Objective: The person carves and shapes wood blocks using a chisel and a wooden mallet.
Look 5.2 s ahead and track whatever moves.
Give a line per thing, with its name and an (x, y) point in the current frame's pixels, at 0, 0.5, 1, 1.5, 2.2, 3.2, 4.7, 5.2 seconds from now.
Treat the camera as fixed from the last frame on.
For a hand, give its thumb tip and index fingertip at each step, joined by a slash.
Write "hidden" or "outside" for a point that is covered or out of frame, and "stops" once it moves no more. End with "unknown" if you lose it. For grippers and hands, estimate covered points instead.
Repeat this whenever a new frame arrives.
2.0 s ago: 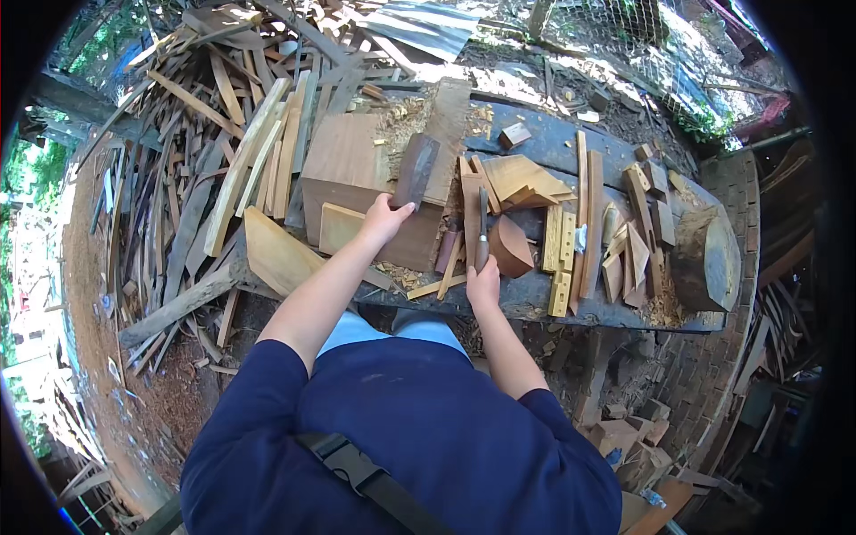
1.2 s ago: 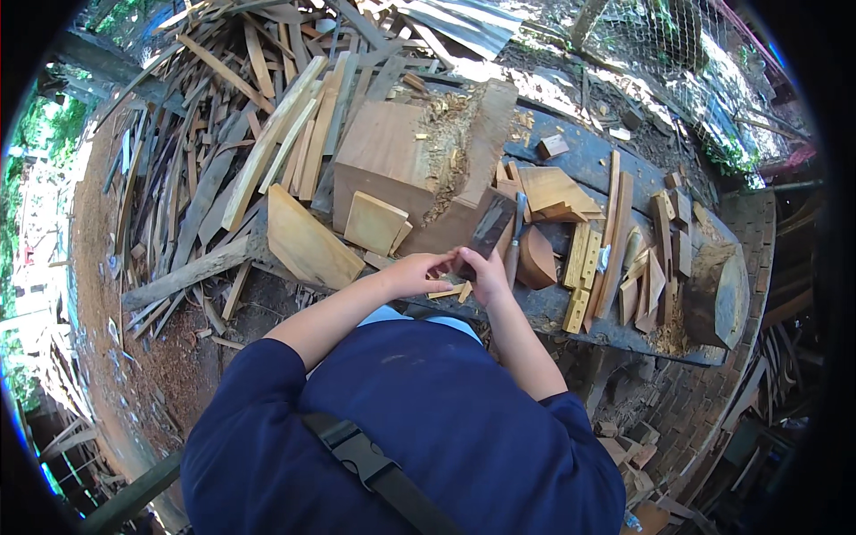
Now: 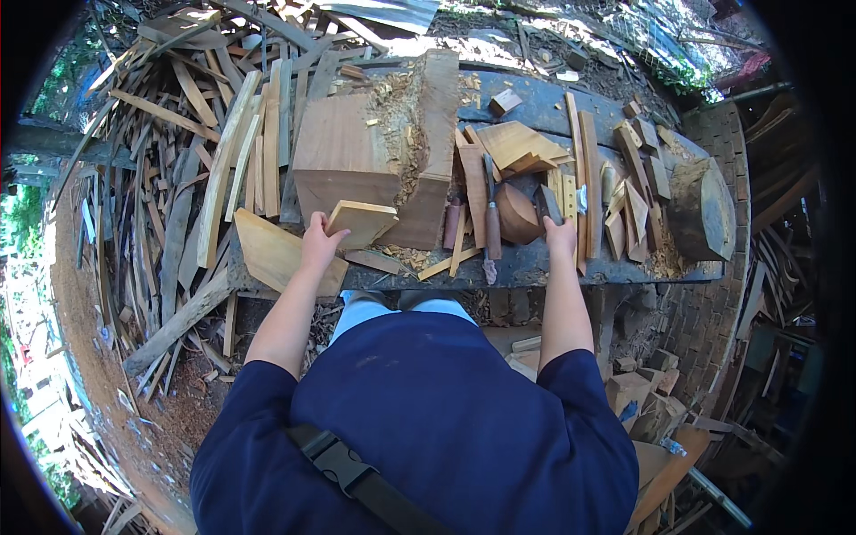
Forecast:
wide chisel with wooden handle: (492, 209) (489, 206) (506, 203) (399, 195) (322, 108) (330, 116) (359, 104) (353, 104)
square yellow wood block: (360, 223) (335, 154) (352, 144) (343, 152) stops
long brown wooden mallet: (475, 193) (475, 193) (475, 193) (475, 193) (477, 193) (474, 191) (435, 119) (470, 54)
left hand: (347, 234)/(324, 219) (313, 166)/(303, 166) (335, 167)/(314, 153) (425, 230)/(436, 216) (336, 100)/(325, 88) (354, 112)/(344, 105) (378, 109)/(368, 110) (369, 109)/(361, 106)
right hand: (545, 218)/(566, 218) (483, 256)/(498, 231) (504, 243)/(509, 234) (451, 254)/(435, 229) (480, 246)/(495, 230) (469, 233)/(484, 220) (426, 238)/(426, 206) (401, 239)/(388, 193)

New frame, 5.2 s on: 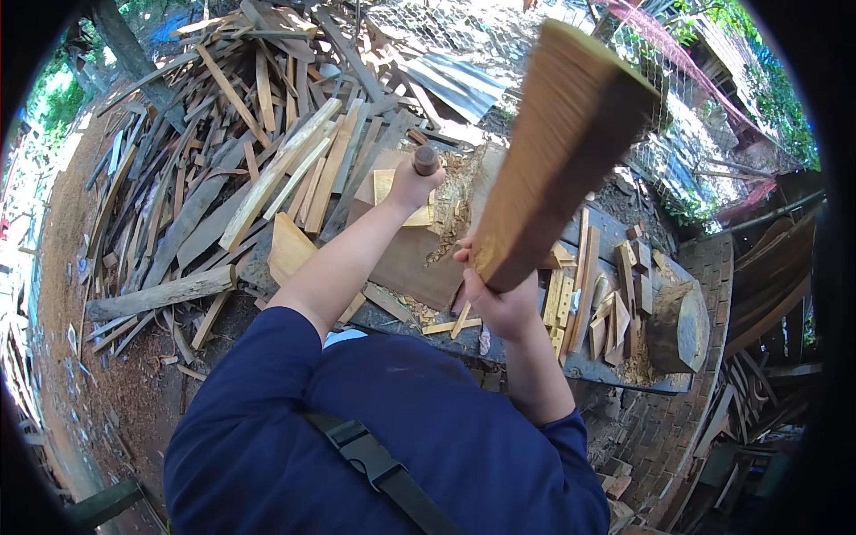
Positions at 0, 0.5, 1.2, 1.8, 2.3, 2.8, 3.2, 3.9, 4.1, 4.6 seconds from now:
wide chisel with wooden handle: (425, 165) (431, 169) (416, 167) (411, 165) (416, 161) (415, 161) (402, 162) (394, 168) (392, 166) (405, 146)
long brown wooden mallet: (551, 160) (456, 181) (466, 139) (449, 129) (443, 164) (453, 121) (421, 99) (511, 216) (507, 252) (451, 254)
left hand: (444, 173)/(438, 168) (457, 174)/(450, 170) (436, 176)/(430, 172) (431, 170)/(425, 166) (438, 175)/(431, 168) (435, 172)/(429, 165) (424, 168)/(419, 162) (413, 176)/(405, 163) (410, 175)/(400, 161) (416, 149)/(413, 141)
right hand: (467, 270)/(473, 233) (472, 273)/(470, 255) (480, 248)/(479, 222) (478, 235)/(476, 206) (476, 250)/(481, 232) (471, 212)/(474, 188) (472, 215)/(476, 190) (492, 275)/(490, 263) (486, 307)/(484, 296) (450, 312)/(454, 313)

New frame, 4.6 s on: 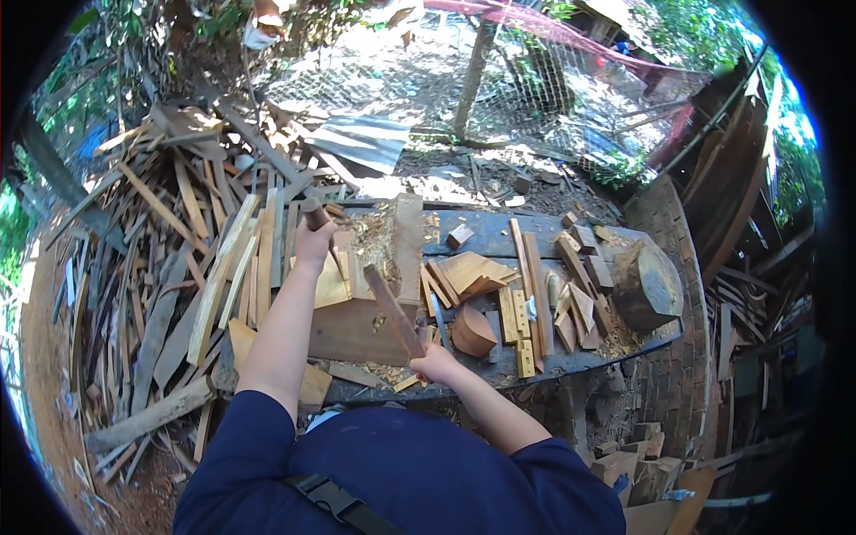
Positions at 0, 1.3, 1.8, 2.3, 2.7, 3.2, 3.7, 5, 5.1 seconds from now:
wide chisel with wooden handle: (321, 226) (321, 214) (315, 230) (319, 232) (324, 233) (332, 230) (339, 227) (339, 227) (346, 229)
long brown wooden mallet: (395, 312) (371, 324) (372, 320) (370, 317) (373, 316) (526, 139) (364, 234) (408, 124) (347, 224)
left hand: (332, 226)/(327, 219) (340, 213)/(332, 213) (331, 224)/(323, 225) (337, 231)/(330, 229) (343, 233)/(337, 234) (349, 231)/(341, 229) (357, 227)/(350, 227) (356, 230)/(349, 221) (364, 227)/(356, 221)
right hand: (411, 364)/(416, 364) (402, 365)/(413, 356) (399, 362)/(412, 354) (400, 361)/(412, 352) (402, 361)/(412, 353) (421, 255)/(412, 236) (400, 309)/(404, 298) (374, 285)/(369, 260) (391, 300)/(393, 283)

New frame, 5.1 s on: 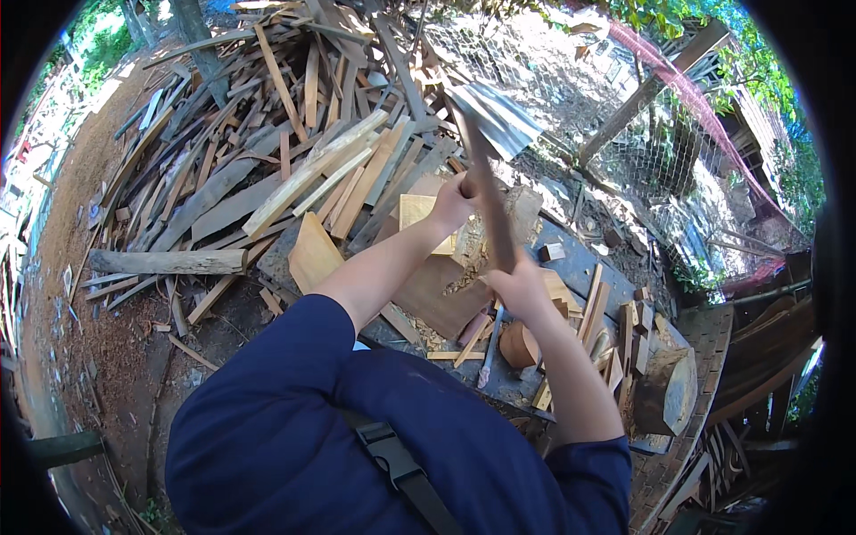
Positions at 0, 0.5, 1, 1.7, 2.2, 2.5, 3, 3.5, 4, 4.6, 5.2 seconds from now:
wide chisel with wooden handle: (467, 190) (470, 185) (463, 184) (458, 184) (443, 183) (449, 174) (483, 184) (436, 162) (430, 170) (444, 174) (447, 180)
long brown wooden mallet: (486, 187) (641, 207) (648, 150) (657, 214) (496, 251) (493, 248) (467, 235) (462, 221) (486, 234) (519, 283) (523, 290)
left hand: (484, 197)/(479, 188) (480, 197)/(478, 186) (475, 195)/(472, 186) (473, 198)/(468, 189) (457, 200)/(454, 185) (463, 186)/(460, 175) (493, 197)/(490, 189) (450, 153)/(442, 146) (442, 170)/(435, 160) (459, 181)/(452, 169) (463, 179)/(456, 176)
right hand: (491, 276)/(499, 261) (511, 257)/(516, 239) (549, 250)/(548, 219) (574, 255)/(582, 228) (496, 293)/(510, 291) (485, 290)/(501, 290) (447, 247)/(460, 264) (438, 257)/(461, 267) (463, 260)/(463, 267) (496, 303)/(490, 307) (500, 314)/(497, 316)

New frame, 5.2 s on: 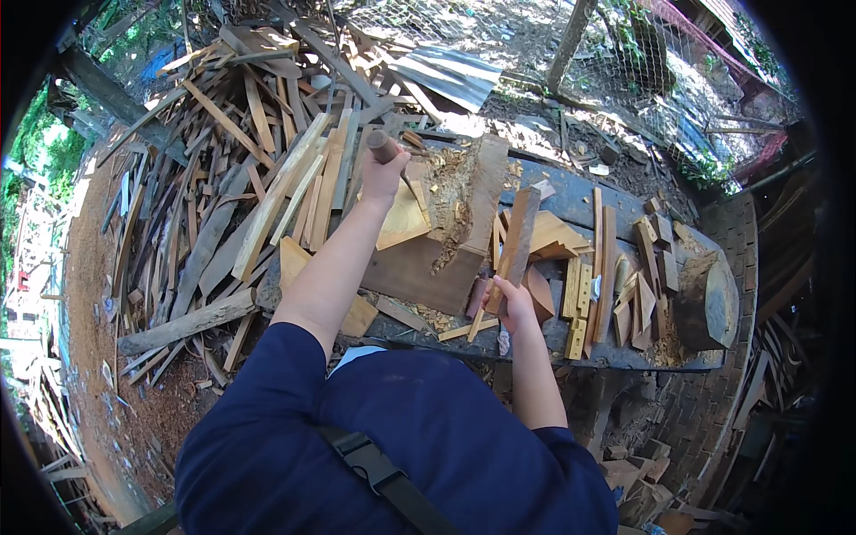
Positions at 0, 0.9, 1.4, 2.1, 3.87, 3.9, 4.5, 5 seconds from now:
wide chisel with wooden handle: (392, 159) (416, 147) (426, 146) (425, 142) (412, 152) (415, 153) (424, 146) (414, 173)
long brown wooden mallet: (515, 245) (611, 89) (443, 153) (461, 131) (503, 201) (498, 205) (472, 200) (472, 200)
left hand: (408, 153)/(400, 152) (436, 153)/(426, 152) (448, 151)/(443, 143) (441, 151)/(434, 142) (433, 170)/(428, 158) (433, 171)/(428, 157) (446, 155)/(444, 144) unknown
right hand: (496, 277)/(496, 279) (486, 183)/(485, 162) (456, 237)/(459, 229) (461, 200)/(465, 193) (498, 242)/(519, 228) (493, 245)/(521, 229) (415, 153)/(422, 131) (418, 162)/(418, 147)

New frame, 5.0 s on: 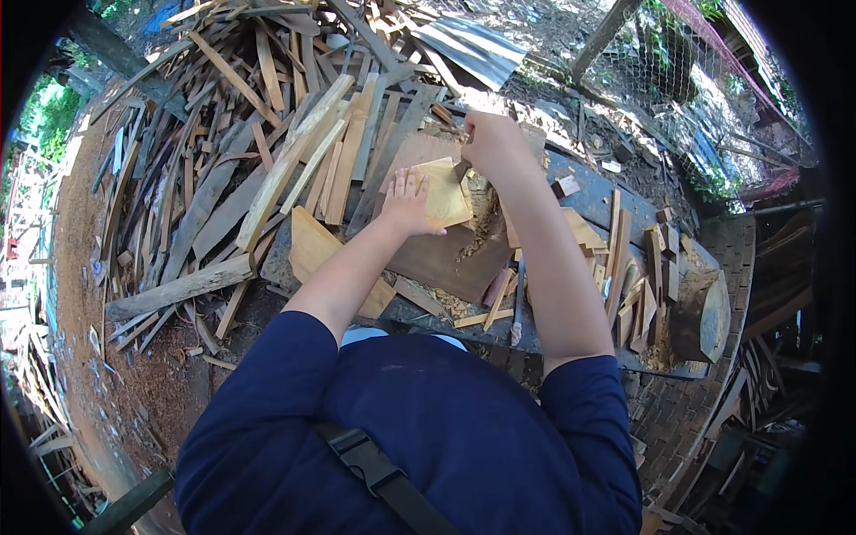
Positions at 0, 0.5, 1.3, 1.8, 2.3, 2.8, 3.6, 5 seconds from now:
wide chisel with wooden handle: (464, 160) (458, 164) (450, 170) (456, 199) (462, 225) (483, 213) (479, 246) (443, 154)
square yellow wood block: (431, 191) (423, 188) (452, 194) (434, 170) (436, 180) (437, 191) (429, 191) (437, 204)
long brown wooden mallet: (512, 230) (512, 230) (512, 230) (512, 230) (512, 230) (512, 230) (512, 230) (508, 188)
right hand: (470, 149)/(472, 134) (445, 161)/(444, 157) (403, 175)/(405, 171) (431, 200)/(431, 194) (457, 274)/(456, 251) (470, 259)/(476, 232) (484, 286)/(487, 265) (501, 230)/(533, 198)

